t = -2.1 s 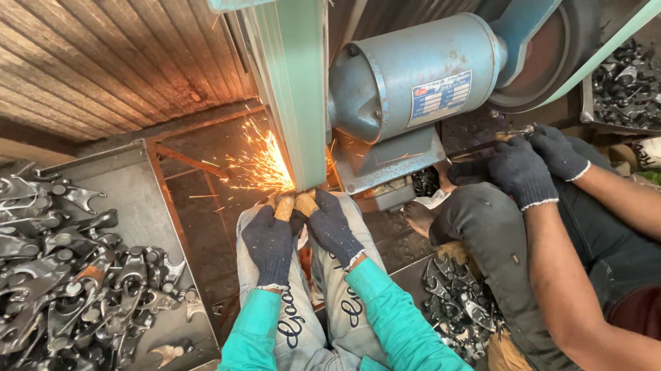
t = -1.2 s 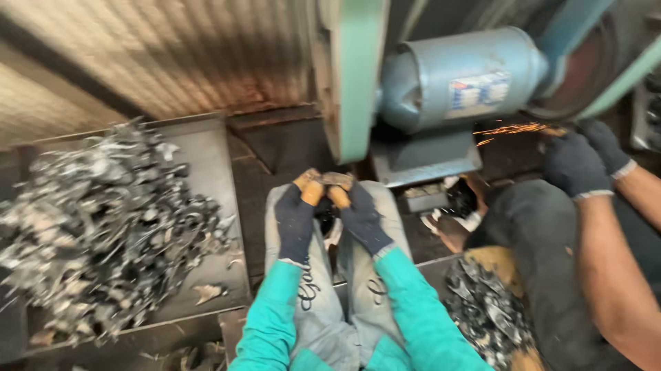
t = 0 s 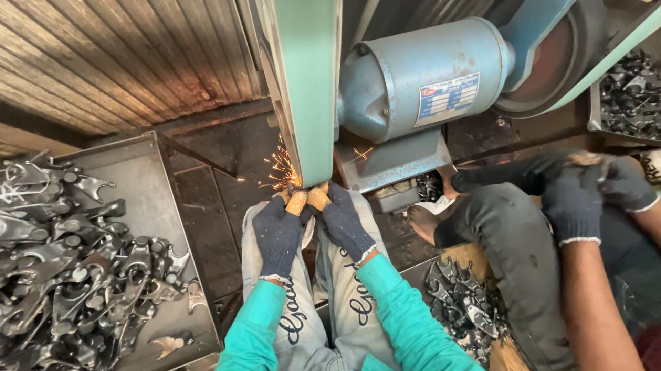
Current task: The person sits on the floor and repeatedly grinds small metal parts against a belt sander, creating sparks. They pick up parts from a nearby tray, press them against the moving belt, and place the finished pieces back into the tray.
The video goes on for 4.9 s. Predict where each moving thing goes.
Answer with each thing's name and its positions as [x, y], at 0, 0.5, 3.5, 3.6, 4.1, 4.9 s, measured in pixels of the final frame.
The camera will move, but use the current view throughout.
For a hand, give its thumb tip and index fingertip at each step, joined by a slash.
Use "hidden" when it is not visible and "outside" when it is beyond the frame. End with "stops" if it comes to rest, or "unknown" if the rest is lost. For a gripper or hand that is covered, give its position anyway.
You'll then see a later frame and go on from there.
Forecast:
small forked metal part: hidden hidden hidden hidden [310, 246] [303, 190]
left hand: [300, 197]/[299, 199] [289, 201]/[286, 213] [251, 297]/[244, 273] [265, 285]/[258, 262] [305, 265]/[294, 242] [300, 197]/[294, 195]

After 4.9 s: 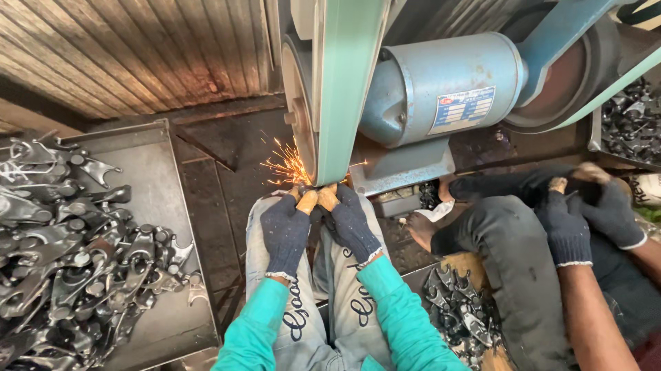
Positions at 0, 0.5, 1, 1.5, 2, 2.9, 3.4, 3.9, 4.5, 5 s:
small forked metal part: [314, 189] [309, 189] [299, 191] [297, 225] [309, 233] [313, 193] [309, 194] [304, 192] [299, 192] [293, 192]
left hand: [312, 195]/[304, 193] [305, 201]/[299, 209] [292, 200]/[286, 212] [286, 233]/[272, 207] [306, 246]/[299, 214] [307, 198]/[302, 202] [302, 200]/[298, 216] [298, 200]/[297, 214] [290, 199]/[288, 213] [284, 201]/[281, 209]
right hand: [319, 186]/[314, 189] [312, 190]/[305, 186] [304, 197]/[295, 189] [311, 237]/[307, 213] [325, 232]/[320, 236] [323, 197]/[318, 199] [319, 207]/[313, 194] [314, 202]/[308, 198] [308, 201]/[302, 198] [301, 202]/[295, 200]

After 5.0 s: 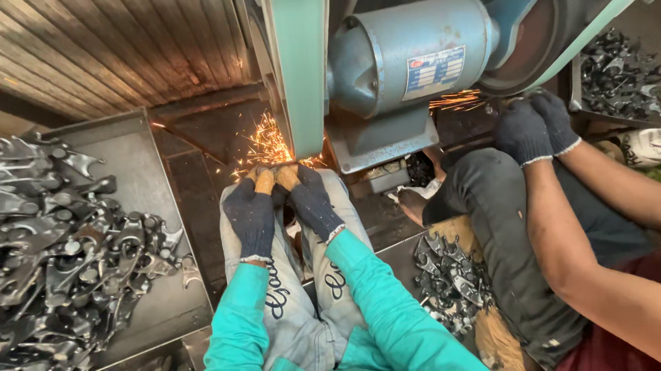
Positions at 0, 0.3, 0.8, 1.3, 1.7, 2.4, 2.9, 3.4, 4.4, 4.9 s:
small forked metal part: [275, 167] [285, 182] [290, 212] hidden hidden hidden hidden hidden hidden hidden
small forked metal part: hidden hidden hidden hidden hidden [278, 231] [287, 219] [297, 173] [291, 168] [283, 169]
left hand: [266, 175]/[264, 184] [274, 195]/[270, 178] [275, 225]/[269, 200] [148, 265]/[119, 249] [137, 264]/[118, 247] [273, 247]/[241, 216] [287, 234]/[247, 202] [289, 186]/[280, 176] [283, 173]/[278, 187] [276, 173]/[272, 188]
right hand: [284, 176]/[279, 175] [292, 190]/[289, 182] [299, 219]/[295, 201] [292, 221]/[295, 206] [297, 222]/[294, 209] [291, 243]/[283, 225] [298, 226]/[292, 211] [304, 179]/[296, 178] [302, 180]/[295, 170] [295, 179]/[289, 175]

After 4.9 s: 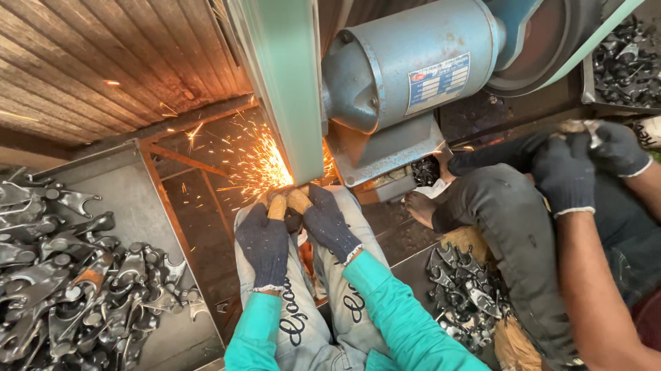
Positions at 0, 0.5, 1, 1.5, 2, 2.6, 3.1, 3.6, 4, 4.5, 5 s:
small forked metal part: [286, 192] [280, 192] [285, 217] [294, 231] [304, 203] [297, 189] [288, 190] [279, 191] [285, 219] [287, 236] hidden
left hand: [278, 199]/[275, 214] [271, 204]/[270, 213] [272, 226]/[262, 206] [284, 248]/[270, 220] [298, 217]/[288, 202] [290, 198]/[287, 202] [283, 199]/[282, 207] [273, 202]/[268, 194] [278, 236]/[264, 211] [278, 253]/[259, 229] [164, 325]/[103, 334]
right hand: [299, 201]/[292, 196] [288, 199]/[283, 197] [295, 227]/[290, 205] [319, 241]/[306, 240] [311, 211]/[305, 207] [304, 195]/[296, 188] [302, 202]/[291, 194] [287, 201]/[280, 197] [292, 229]/[285, 215] [304, 242]/[303, 223] [298, 247]/[299, 232]

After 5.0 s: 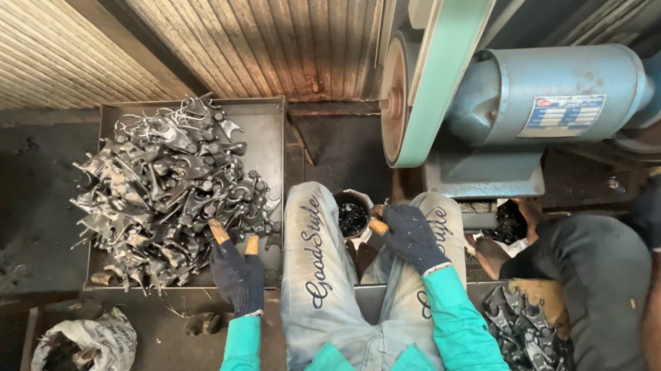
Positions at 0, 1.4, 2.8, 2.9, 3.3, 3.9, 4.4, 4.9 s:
small forked metal part: hidden [382, 226] [380, 179] [379, 177] [374, 174] [364, 193] [379, 205] [394, 180]
left hand: [248, 241]/[211, 226] [371, 236]/[367, 209] [372, 181]/[369, 184] [370, 180]/[368, 183] [366, 176]/[362, 176] [353, 194]/[346, 169] [374, 213]/[372, 181] [386, 187]/[381, 187]
right hand: [372, 225]/[377, 213] [388, 235]/[383, 226] [389, 195]/[385, 184] [388, 195]/[384, 186] [382, 190]/[376, 182] [383, 203]/[384, 183] [385, 208]/[379, 209] [399, 185]/[392, 181]

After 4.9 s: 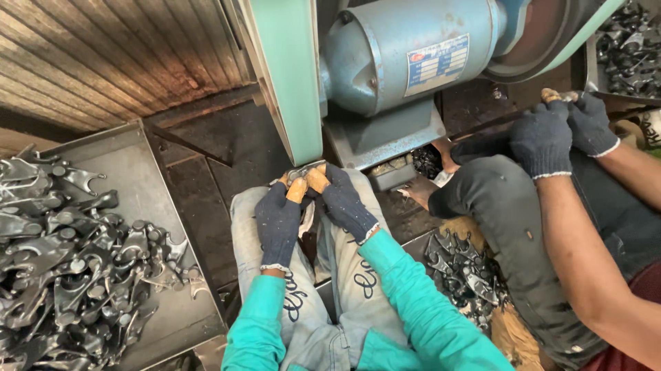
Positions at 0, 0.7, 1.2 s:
left hand: [298, 182]/[294, 183] [289, 181]/[291, 198] [286, 184]/[285, 202]

